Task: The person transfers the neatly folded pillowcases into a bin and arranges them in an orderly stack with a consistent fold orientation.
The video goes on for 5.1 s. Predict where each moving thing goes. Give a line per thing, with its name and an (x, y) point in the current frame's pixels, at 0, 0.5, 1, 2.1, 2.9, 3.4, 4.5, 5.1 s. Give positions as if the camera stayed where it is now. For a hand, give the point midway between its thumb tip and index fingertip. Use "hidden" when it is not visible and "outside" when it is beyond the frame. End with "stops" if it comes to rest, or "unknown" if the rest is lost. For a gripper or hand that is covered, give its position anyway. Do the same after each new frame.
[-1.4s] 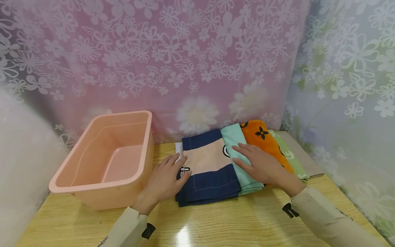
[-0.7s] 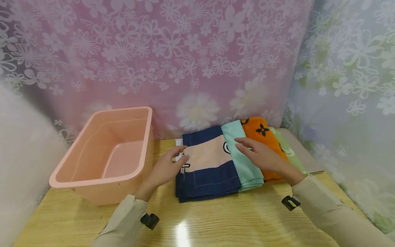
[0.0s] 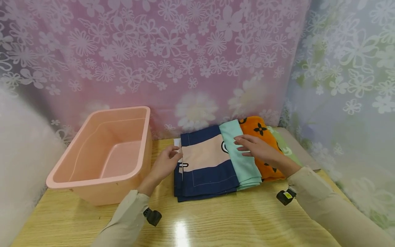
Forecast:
left hand: (186, 150) (182, 155) (179, 159) (183, 162) (187, 161) (187, 160) (187, 160) (192, 154)
right hand: (240, 138) (238, 140) (235, 141) (231, 147) (229, 147) (227, 149) (226, 147) (228, 143)

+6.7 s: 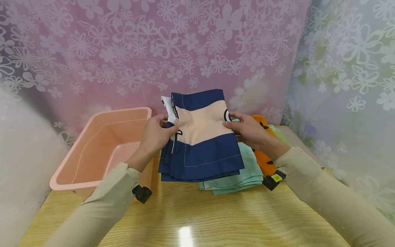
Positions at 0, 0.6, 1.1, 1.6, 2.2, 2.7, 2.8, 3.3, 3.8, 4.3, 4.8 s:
navy and peach folded pillowcase: (201, 133) (185, 132) (171, 129) (157, 128) (136, 133) (126, 140) (124, 140) (116, 141) (112, 144) stops
left hand: (181, 123) (162, 124) (146, 120) (133, 120) (117, 123) (108, 131) (108, 132) (101, 133) (96, 136) (94, 138) unknown
right hand: (228, 118) (214, 113) (201, 111) (187, 110) (170, 115) (161, 121) (159, 121) (151, 122) (143, 124) (141, 125) (141, 126)

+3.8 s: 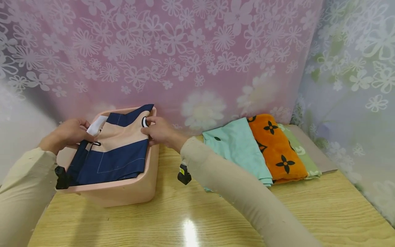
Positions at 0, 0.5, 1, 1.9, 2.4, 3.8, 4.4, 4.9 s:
navy and peach folded pillowcase: (116, 145) (115, 146) (115, 147) (126, 161) stops
right hand: (148, 124) (146, 125) (145, 126) (156, 123) (180, 117) (228, 140) (243, 147) (251, 148)

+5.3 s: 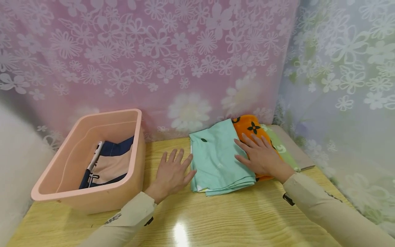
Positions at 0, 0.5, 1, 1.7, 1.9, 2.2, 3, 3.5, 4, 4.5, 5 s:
mint green folded pillowcase: (220, 157) (220, 157) (220, 157) (220, 157) (220, 157) (220, 157) (220, 157) (220, 157) (220, 155) (215, 149) (206, 140)
left hand: (198, 163) (197, 156) (194, 153) (196, 155) (199, 156) (203, 156) (206, 156) (205, 156) (202, 153) (196, 142) (183, 131)
right hand: (239, 148) (241, 138) (244, 137) (245, 145) (243, 145) (245, 146) (243, 147) (240, 146) (241, 144) (239, 135) (232, 123)

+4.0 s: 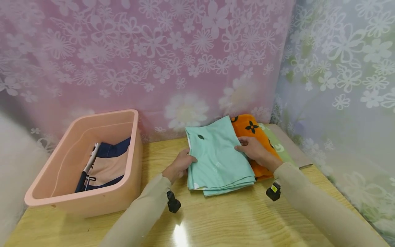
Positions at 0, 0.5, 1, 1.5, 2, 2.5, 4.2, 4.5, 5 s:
mint green folded pillowcase: (218, 155) (213, 149) (204, 140) (187, 135) (167, 131) (143, 132) (96, 147) (93, 149) (92, 151)
left hand: (200, 153) (193, 143) (181, 131) (165, 125) (145, 121) (124, 119) (77, 139) (75, 142) (74, 143)
right hand: (239, 143) (236, 135) (229, 122) (213, 115) (196, 109) (172, 112) (129, 124) (126, 127) (125, 128)

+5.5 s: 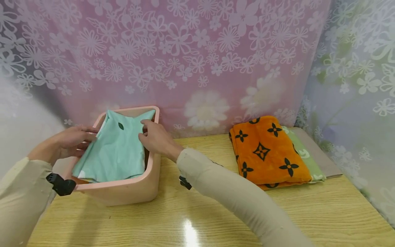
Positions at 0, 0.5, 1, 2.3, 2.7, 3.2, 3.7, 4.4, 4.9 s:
mint green folded pillowcase: (117, 149) (126, 156) stops
left hand: (104, 135) (111, 133) (130, 126) (193, 152) (207, 157) (216, 162) (225, 164) (231, 161) (234, 155)
right hand: (145, 127) (155, 123) (167, 127) (228, 146) (243, 149) (261, 150) (276, 152) (287, 145) (292, 138)

